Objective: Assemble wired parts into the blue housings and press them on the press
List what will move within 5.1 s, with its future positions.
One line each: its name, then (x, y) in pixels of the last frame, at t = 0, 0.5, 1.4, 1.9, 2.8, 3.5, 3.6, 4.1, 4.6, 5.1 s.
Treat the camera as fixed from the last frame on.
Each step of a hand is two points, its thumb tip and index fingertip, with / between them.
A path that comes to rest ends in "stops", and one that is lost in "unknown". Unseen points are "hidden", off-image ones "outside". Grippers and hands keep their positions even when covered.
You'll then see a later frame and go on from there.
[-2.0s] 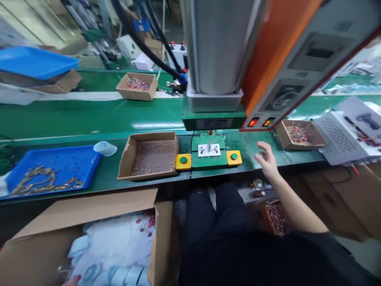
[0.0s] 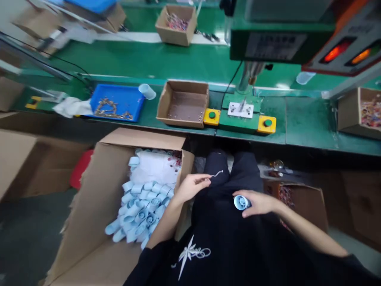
light blue plastic housing: (242, 203) (245, 181) (244, 181) (242, 182) (238, 186) (240, 191) (240, 190) (268, 115) (252, 96) (252, 96)
small metal part with thin wires: (214, 175) (231, 183) (231, 184) hidden hidden hidden hidden hidden hidden hidden
left hand: (211, 182)/(212, 178) (230, 189)/(235, 182) (233, 188)/(235, 182) (238, 192)/(242, 187) (241, 186)/(237, 188) (240, 190)/(246, 172) (242, 190)/(247, 173) (188, 118)/(187, 116) (191, 119)/(193, 117) (193, 116)/(196, 117)
right hand: (239, 209)/(233, 192) (233, 190)/(237, 175) (233, 188)/(237, 175) (233, 186)/(235, 174) (227, 192)/(231, 184) (234, 190)/(232, 184) (234, 190)/(232, 185) (251, 121)/(266, 105) (238, 100)/(250, 84) (238, 101)/(250, 85)

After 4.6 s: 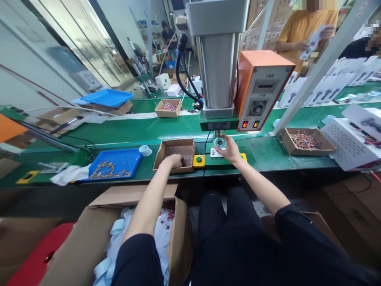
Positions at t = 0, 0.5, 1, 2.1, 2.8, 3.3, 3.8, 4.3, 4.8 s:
left hand: (182, 166)/(182, 164) (183, 163)/(185, 163) (196, 153)/(196, 149) (198, 158)/(200, 158) (205, 143)/(205, 144) (220, 143)/(217, 145) (220, 142)/(217, 145) (199, 158)/(199, 163) (154, 181)/(154, 174)
right hand: (213, 147)/(218, 137) (214, 147)/(219, 137) (216, 150)/(221, 143) (246, 160)/(240, 158) (242, 158)/(239, 159) (243, 158)/(239, 159) (244, 157)/(240, 159) (240, 158)/(239, 159) (239, 159)/(238, 158)

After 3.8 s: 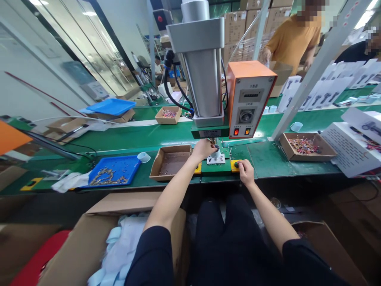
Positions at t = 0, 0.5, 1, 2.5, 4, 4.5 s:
left hand: (216, 148)/(213, 151) (195, 165)/(195, 169) (150, 187)/(151, 181) (197, 166)/(198, 166) (121, 221)/(123, 223) (203, 243)/(208, 245)
right hand: (240, 163)/(237, 165) (236, 164)/(236, 165) (236, 165)/(236, 164) (234, 162)/(234, 165) (231, 138)/(238, 134) (210, 221)/(201, 230)

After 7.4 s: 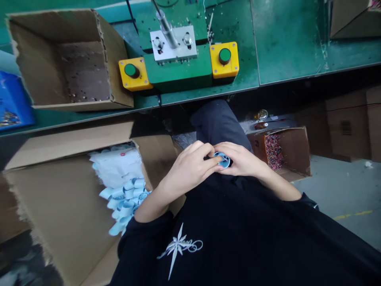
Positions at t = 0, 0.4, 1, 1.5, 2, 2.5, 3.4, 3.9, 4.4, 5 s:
light blue plastic housing: (223, 160) (216, 159) (214, 160) (212, 164) (207, 162) (191, 168) (209, 156) (222, 152) (211, 153) (194, 155)
small metal part with thin wires: hidden (207, 166) (208, 171) (205, 170) (200, 170) (195, 169) (219, 141) (223, 136) hidden hidden
left hand: (221, 165)/(218, 163) (212, 169)/(207, 164) (214, 175)/(210, 171) (215, 166)/(212, 166) (207, 160)/(210, 160) unknown
right hand: (214, 171)/(209, 155) (211, 172)/(211, 161) (209, 174)/(211, 164) (206, 177)/(202, 153) (201, 179)/(200, 153) (197, 173)/(194, 167) (219, 137)/(222, 138) (220, 135)/(214, 133) (221, 136)/(219, 129) (200, 151)/(184, 147)

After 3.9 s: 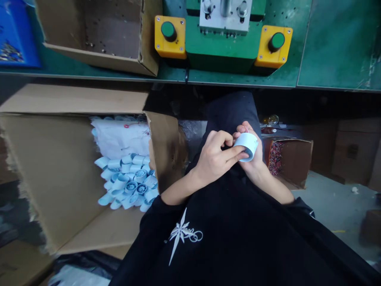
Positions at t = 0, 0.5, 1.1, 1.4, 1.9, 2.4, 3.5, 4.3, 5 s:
light blue plastic housing: (246, 146) (235, 145) (229, 141) (229, 130) (231, 11) (226, 4) outside stops
left hand: (245, 152)/(243, 149) (244, 149)/(246, 129) (234, 145)/(229, 103) (193, 117)/(189, 68) (108, 51)/(97, 46) (103, 33)/(113, 46) outside outside (181, 20)/(185, 28)
right hand: (244, 128)/(237, 125) (246, 130)/(244, 122) (225, 140)/(212, 132) (222, 115)/(207, 105) outside outside (284, 47)/(278, 50) (276, 49)/(273, 51) (276, 48)/(274, 51)

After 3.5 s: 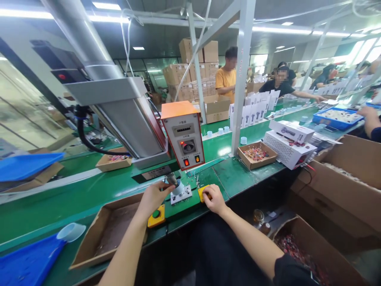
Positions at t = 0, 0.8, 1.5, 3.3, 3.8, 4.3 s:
light blue plastic housing: hidden hidden hidden hidden outside (224, 279)
left hand: (173, 185)/(172, 188) (177, 183)/(173, 188) (159, 210)/(161, 209) outside outside outside
right hand: (204, 193)/(203, 195) (203, 194)/(203, 195) (202, 194)/(203, 195) (184, 159)/(191, 154) outside (218, 256)/(213, 275)

